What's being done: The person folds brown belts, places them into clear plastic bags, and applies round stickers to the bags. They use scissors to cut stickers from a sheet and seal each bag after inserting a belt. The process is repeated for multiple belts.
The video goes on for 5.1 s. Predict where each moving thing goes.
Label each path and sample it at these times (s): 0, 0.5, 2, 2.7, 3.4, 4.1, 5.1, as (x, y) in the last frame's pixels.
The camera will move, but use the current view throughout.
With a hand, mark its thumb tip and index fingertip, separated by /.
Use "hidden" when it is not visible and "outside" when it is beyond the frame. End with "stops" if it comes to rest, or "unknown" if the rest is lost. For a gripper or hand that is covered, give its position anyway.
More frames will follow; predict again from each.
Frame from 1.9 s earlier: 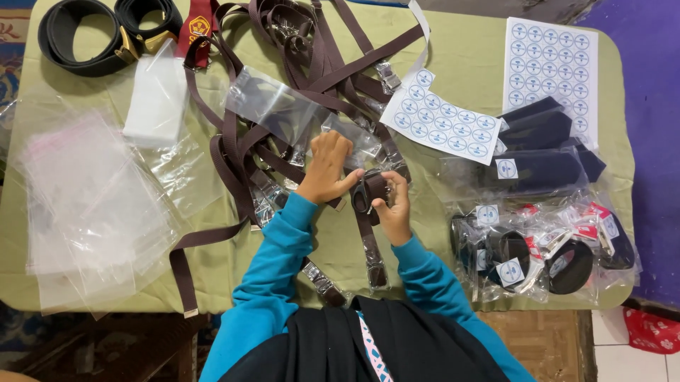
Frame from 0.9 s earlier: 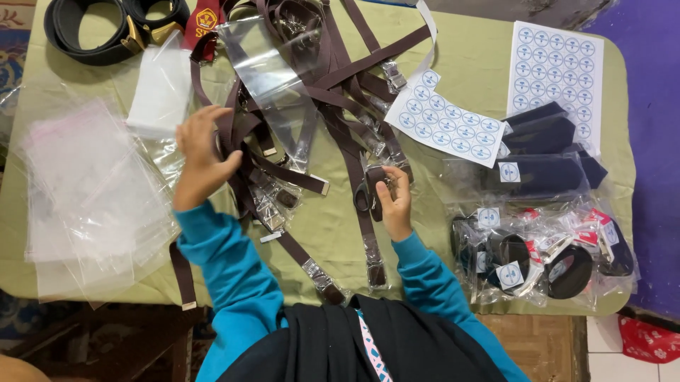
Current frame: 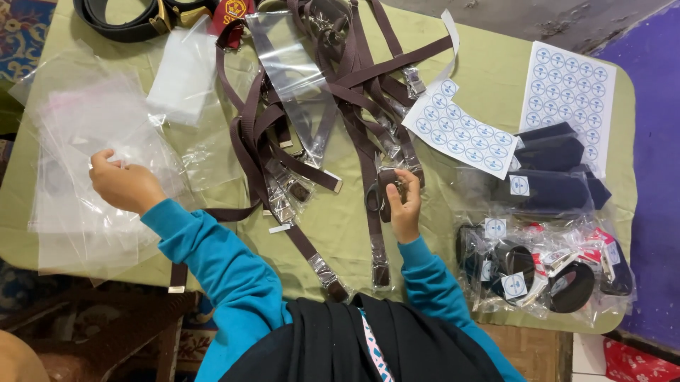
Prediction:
rolled brown belt: (389, 189) (389, 190) (413, 240) (420, 229) (407, 242) (411, 240) (416, 220)
clear plastic bag: (106, 159) (112, 149) (411, 182) (391, 148) (384, 133) (404, 179) (404, 180)
left hand: (124, 178)/(111, 153) (122, 147)/(111, 152) (403, 256)/(415, 210) (382, 234)/(389, 190) (372, 145)/(366, 148) (391, 176)/(388, 166) (411, 210)/(419, 180)
right hand: (391, 185)/(396, 172) (391, 185)/(399, 171) (407, 248)/(406, 217) (414, 237)/(426, 219) (400, 249)/(410, 215) (406, 248)/(421, 205) (433, 209)/(436, 204)

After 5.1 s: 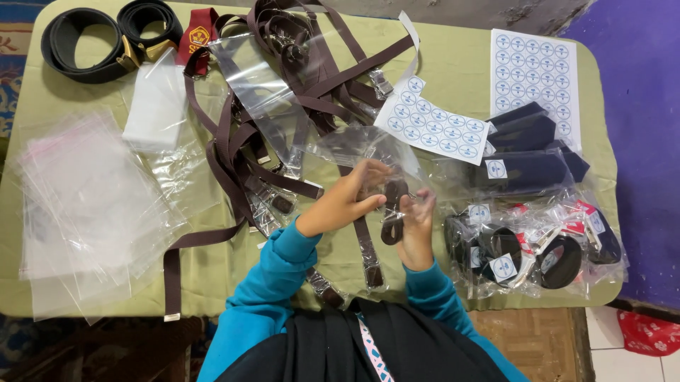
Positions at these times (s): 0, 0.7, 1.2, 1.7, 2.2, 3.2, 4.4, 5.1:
rolled brown belt: (394, 210) (382, 193) (373, 196) (364, 161) (359, 166) (364, 149) (366, 145) (363, 135)
clear plastic bag: (370, 170) (361, 161) (355, 159) (342, 132) (336, 128) (356, 129) (359, 132) (363, 143)
left hand: (385, 199)/(388, 169) (373, 196)/(372, 166) (372, 205)/(372, 173) (366, 178)/(350, 146) (339, 150)/(343, 144) (361, 160)/(367, 154) (345, 146)/(370, 147) (357, 186)/(373, 160)
right hand: (408, 196)/(412, 191) (381, 209)/(399, 181) (366, 208)/(387, 182) (369, 171)/(380, 166) (363, 164)/(364, 153) (359, 169)/(348, 160) (359, 169)/(357, 164) (358, 158)/(353, 140)

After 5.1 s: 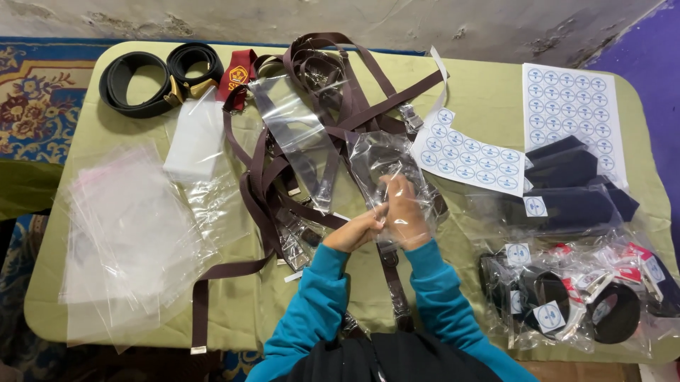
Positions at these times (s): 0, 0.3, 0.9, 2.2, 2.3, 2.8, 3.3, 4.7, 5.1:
rolled brown belt: (391, 174) (394, 180) (349, 202) (373, 215) (371, 214) (344, 192) (340, 191) (377, 190) (377, 190)
clear plastic bag: (391, 183) (385, 184) (336, 238) (380, 258) (376, 257) (384, 226) (373, 216) (390, 221) (390, 221)
left hand: (385, 226)/(402, 199) (360, 194)/(394, 199) (325, 179)/(380, 174) (382, 236)/(391, 214) (380, 231)/(386, 209) (349, 197)/(353, 178) (347, 193)/(349, 172) (335, 181)/(334, 177) (344, 193)/(347, 184)
right hand: (386, 197)/(382, 179) (379, 195)/(397, 176) (376, 226)/(371, 214) (401, 249)/(384, 224) (416, 251)/(385, 237) (459, 249)/(456, 235) (429, 225)/(467, 186) (449, 167)/(451, 140) (465, 167)/(461, 162)

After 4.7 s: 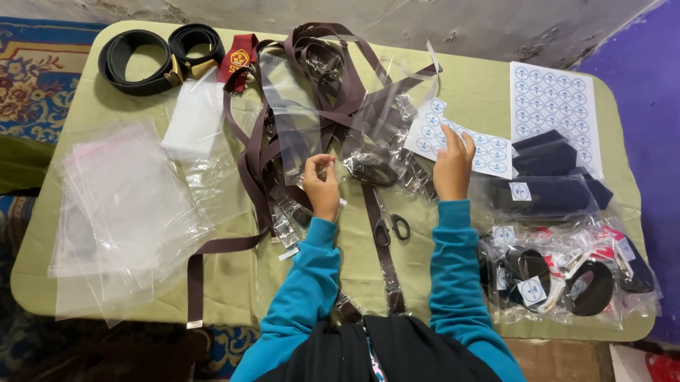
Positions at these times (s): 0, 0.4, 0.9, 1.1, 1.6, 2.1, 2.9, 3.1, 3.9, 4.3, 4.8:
partly cut sticker sheet: (461, 145) (469, 148) (421, 165) (384, 181) (348, 104) (374, 126) (377, 137) (374, 132) stops
black-handled scissors: (388, 223) (388, 223) (388, 223) (388, 223) (388, 225) (404, 237) (394, 225) stops
left hand: (331, 162)/(330, 157) (340, 172)/(344, 163) (322, 169)/(348, 154) (347, 173)/(340, 156) (335, 162)/(324, 158) (356, 192)/(366, 163) (372, 203)/(376, 176) stops
right hand: (440, 153)/(443, 127) (455, 154)/(451, 148) (417, 181)/(411, 186) (396, 200)/(389, 203) (389, 227)/(401, 219) (400, 251)/(413, 234) (400, 229)/(384, 218) (400, 228)/(382, 217) (396, 229)/(383, 220) stops

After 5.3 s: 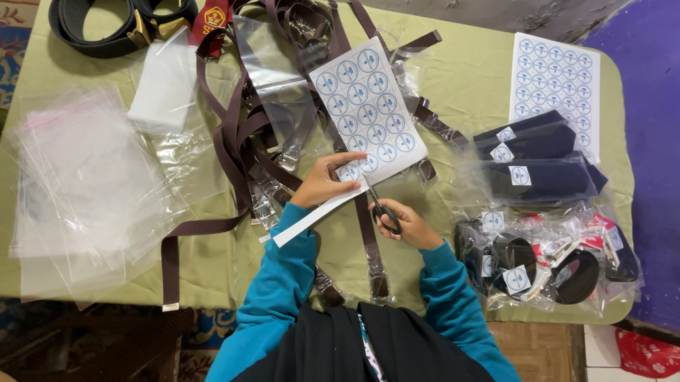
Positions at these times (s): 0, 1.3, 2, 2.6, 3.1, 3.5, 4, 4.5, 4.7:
partly cut sticker sheet: (367, 107) (379, 119) (382, 125) (386, 130) (386, 134) (389, 134) (404, 133) (430, 149) (430, 149)
single round sticker on paper strip: hidden hidden hidden hidden hidden hidden (361, 186) (349, 174) (334, 161)
left hand: (361, 185)/(365, 153) (365, 193)/(373, 160) (368, 197)/(378, 162) (369, 201)/(381, 166) (369, 208)/(381, 170) (369, 198)/(377, 154) (363, 187)/(368, 158) (356, 158)/(356, 154) (336, 148)/(337, 149)
right hand: (382, 215)/(372, 206) (382, 213)/(371, 205) (380, 213)/(369, 208) (381, 212)/(372, 214) (381, 213)/(377, 220) (381, 210)/(377, 220) (381, 208)/(373, 213) (387, 208)/(376, 197) (400, 206)/(377, 194)

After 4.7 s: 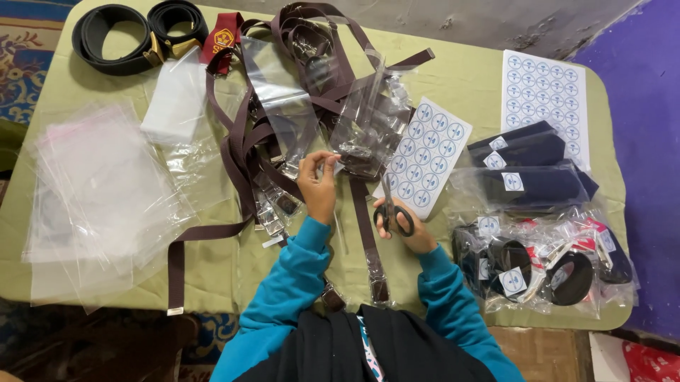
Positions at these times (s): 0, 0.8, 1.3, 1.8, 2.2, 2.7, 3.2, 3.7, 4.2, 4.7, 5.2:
black-handled scissors: (391, 210) (382, 216) stops
single round sticker on paper strip: (334, 168) (354, 175) (364, 180) (355, 174) (355, 175) (355, 177) (357, 179) (357, 181) (354, 183) (359, 185) (364, 188)
left hand: (336, 156)/(337, 157) (355, 169)/(347, 181) (371, 176)/(363, 174) (360, 174)/(359, 175) (361, 175)/(358, 179) (362, 176)/(359, 183) (365, 178)/(361, 185) (364, 180)/(358, 188) (363, 185)/(356, 190) (372, 189)/(365, 194) (379, 194)/(372, 198)
right hand: (398, 212)/(376, 201) (388, 224)/(367, 211) (388, 217)/(369, 207) (377, 223)/(370, 207) (375, 222)/(371, 206) (373, 222)/(368, 208) (375, 222)/(369, 209) stops

